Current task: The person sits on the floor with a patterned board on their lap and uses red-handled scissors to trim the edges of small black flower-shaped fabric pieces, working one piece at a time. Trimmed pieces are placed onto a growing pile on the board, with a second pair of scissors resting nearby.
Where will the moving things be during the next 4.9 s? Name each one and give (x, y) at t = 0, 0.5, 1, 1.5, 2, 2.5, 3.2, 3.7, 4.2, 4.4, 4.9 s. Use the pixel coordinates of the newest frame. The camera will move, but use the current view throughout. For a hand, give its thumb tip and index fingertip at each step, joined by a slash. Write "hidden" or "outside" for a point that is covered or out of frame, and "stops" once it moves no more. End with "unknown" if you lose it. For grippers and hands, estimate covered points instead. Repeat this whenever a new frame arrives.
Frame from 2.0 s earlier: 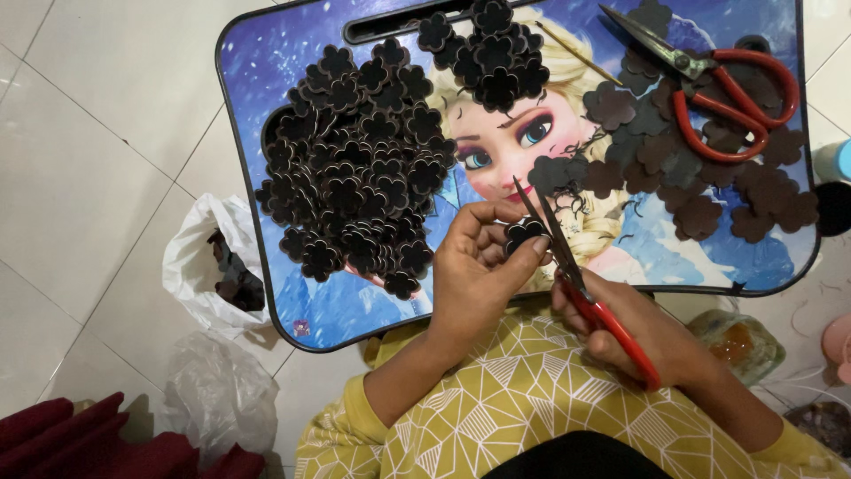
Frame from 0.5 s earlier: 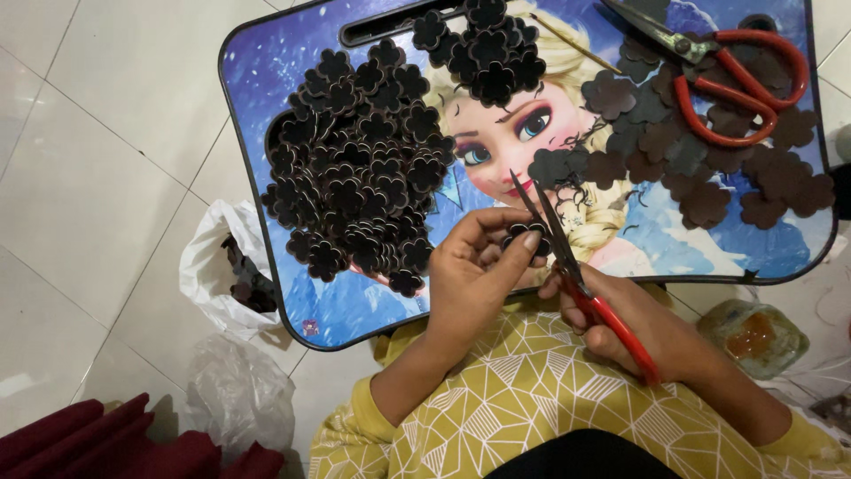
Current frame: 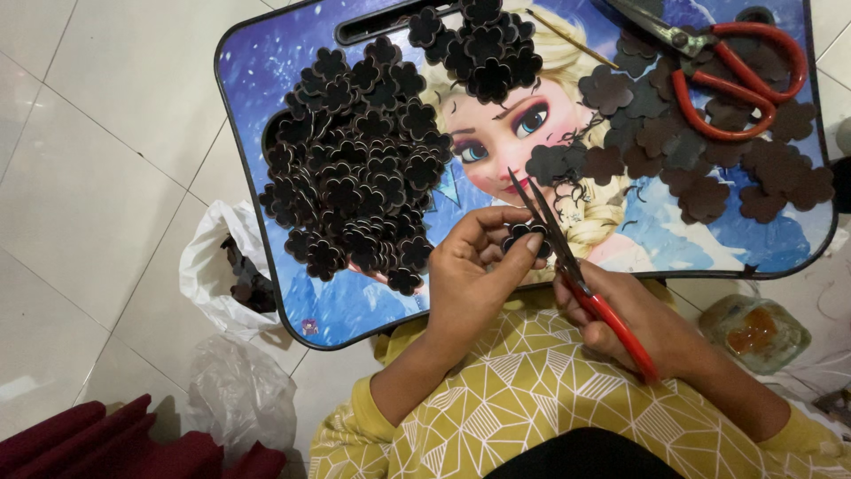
black fabric flower: (527, 239) (523, 238) (517, 230) (529, 235) (531, 238) (527, 239) (516, 237) (510, 234) (512, 222) (517, 222) (528, 235)
left hand: (531, 242)/(526, 216) (528, 240)/(521, 214) (526, 233)/(513, 206) (536, 236)/(521, 220) (538, 238)/(525, 223) (535, 241)/(517, 211) (526, 237)/(507, 203) (514, 233)/(494, 201) (519, 234)/(493, 190) (525, 227)/(503, 191) (540, 244)/(518, 203)
right hand: (590, 334)/(568, 307) (591, 334)/(579, 315) (594, 328)/(557, 301) (591, 333)/(550, 290) (595, 333)/(572, 310) (595, 335)/(579, 316) (595, 333)/(581, 319) (594, 333)/(588, 322) (589, 329)/(588, 316) (590, 328)/(583, 315) (597, 335)/(551, 295)

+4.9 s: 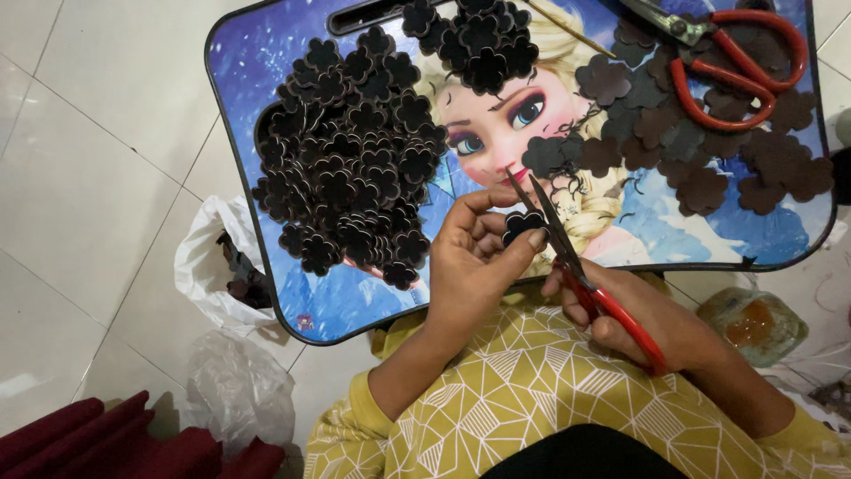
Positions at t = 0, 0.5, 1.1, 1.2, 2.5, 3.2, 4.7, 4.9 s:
black fabric flower: (525, 229) (523, 227) (519, 223) (518, 223) (542, 234) (535, 234) (530, 234) (526, 234)
left hand: (537, 238)/(515, 196) (533, 240)/(508, 197) (523, 235)/(497, 194) (521, 235)/(495, 194) (550, 239)/(532, 217) (541, 238)/(534, 211) (539, 235)/(535, 211) (533, 236)/(526, 210)
right hand: (594, 329)/(548, 289) (597, 326)/(567, 309) (593, 327)/(577, 314) (594, 326)/(579, 315) (603, 316)/(564, 300) (598, 331)/(550, 280) (606, 324)/(577, 306) (606, 326)/(583, 310)

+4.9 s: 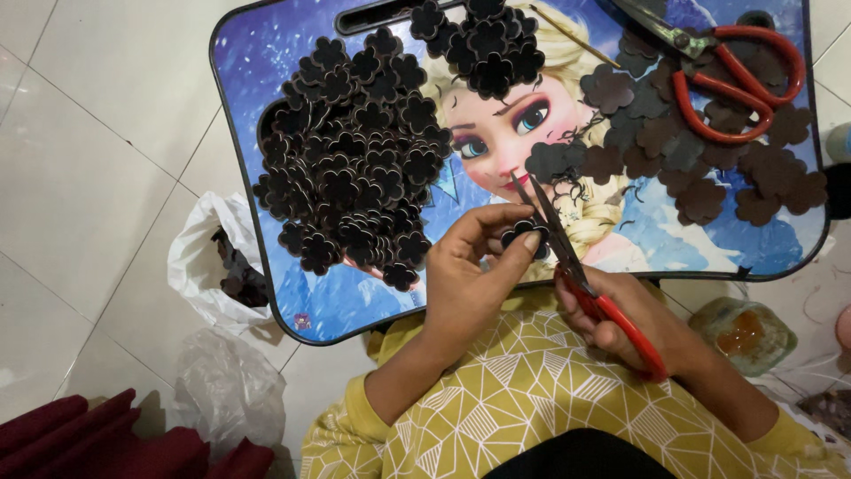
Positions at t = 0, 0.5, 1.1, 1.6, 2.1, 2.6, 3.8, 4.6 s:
black fabric flower: (525, 239) (518, 236) (510, 231) (508, 224) (517, 226) (525, 234) (543, 247) (544, 250)
left hand: (532, 242)/(526, 216) (519, 237)/(514, 211) (510, 226)/(498, 197) (512, 228)/(494, 194) (521, 233)/(505, 199) (530, 241)/(508, 206) (544, 248)/(533, 228) (547, 251)/(536, 233)
right hand: (603, 333)/(579, 317) (603, 334)/(583, 322) (598, 335)/(587, 325) (589, 329)/(585, 320) (602, 333)/(550, 307) (604, 338)/(548, 303) (610, 331)/(546, 298) (606, 333)/(561, 309)

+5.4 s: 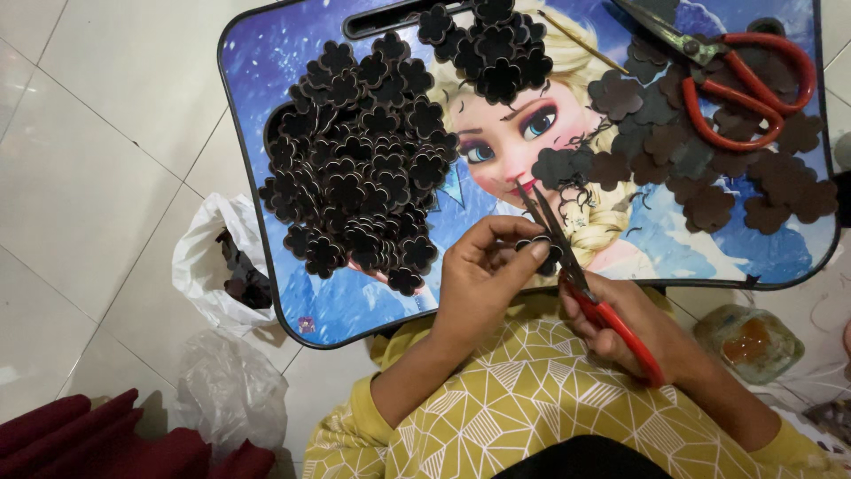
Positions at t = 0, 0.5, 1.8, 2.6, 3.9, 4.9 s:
red-handled scissors: (577, 279) (580, 284) (584, 290) (630, 205) (594, 198) (608, 222)
black fabric flower: (537, 254) (537, 256) (533, 261) (498, 188) (542, 164) (543, 176)
left hand: (539, 251)/(536, 235) (540, 250)/(527, 222) (538, 259)/(515, 215) (483, 199)/(457, 155) (555, 167)/(520, 108) (555, 182)/(533, 134)
right hand: (607, 342)/(578, 320) (604, 353)/(553, 296) (612, 357)/(595, 330) (624, 251)/(611, 248) (609, 268)/(558, 225) (633, 269)/(588, 262)

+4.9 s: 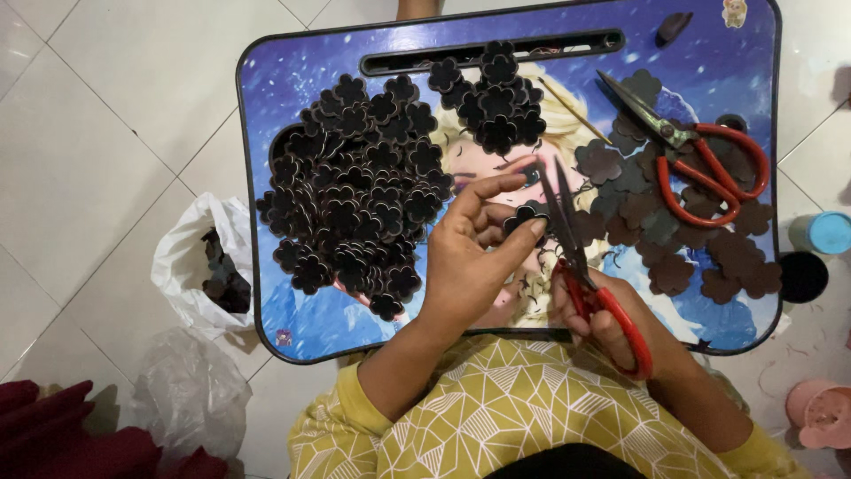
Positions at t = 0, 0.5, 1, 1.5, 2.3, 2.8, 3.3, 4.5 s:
red-handled scissors: (582, 271) (571, 265) (577, 258) (574, 265) (574, 255) (559, 246) (558, 257) (596, 244)
black fabric flower: (528, 222) (504, 208) (505, 190) (507, 181) (500, 146) (523, 190) (518, 202) (509, 127)
left hand: (538, 229)/(523, 183) (505, 204)/(490, 167) (493, 202)/(476, 166) (439, 177)/(472, 164) (503, 157)/(488, 138) (525, 194)/(525, 181) (520, 211)/(518, 202) (471, 142)/(428, 77)
right hand: (601, 319)/(561, 305) (589, 312)/(546, 299) (607, 288)/(545, 296) (600, 300)/(544, 305) (604, 301)/(536, 291) (563, 292)/(526, 266) (568, 292)/(531, 280) (590, 282)/(573, 282)

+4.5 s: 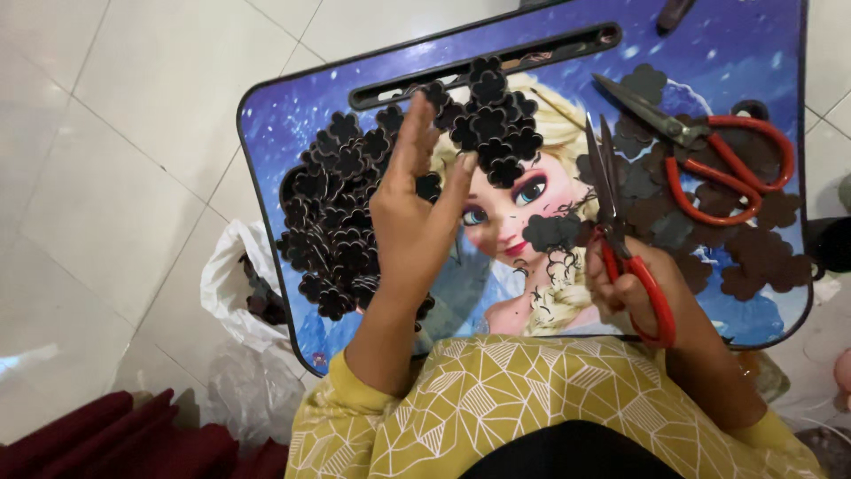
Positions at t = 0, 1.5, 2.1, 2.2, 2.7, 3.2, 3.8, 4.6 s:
red-handled scissors: (614, 237) (628, 226) (627, 218) (628, 210) (630, 205) (630, 209) (617, 214) (579, 257)
black fabric flower: hidden hidden hidden hidden hidden hidden (412, 203) (525, 209)
left hand: (468, 163)/(417, 105) (411, 223)/(407, 204) (358, 238)/(348, 221) (360, 238)/(347, 222) (395, 245)/(365, 217) (437, 255)/(422, 215) (411, 215)/(375, 183) (527, 220)/(526, 195)
right hand: (609, 278)/(594, 275) (624, 263)/(664, 234) (633, 255)/(666, 231) (637, 250)/(672, 227) (637, 250)/(681, 229) (634, 253)/(676, 232) (630, 254)/(666, 231) (584, 316)/(546, 269)

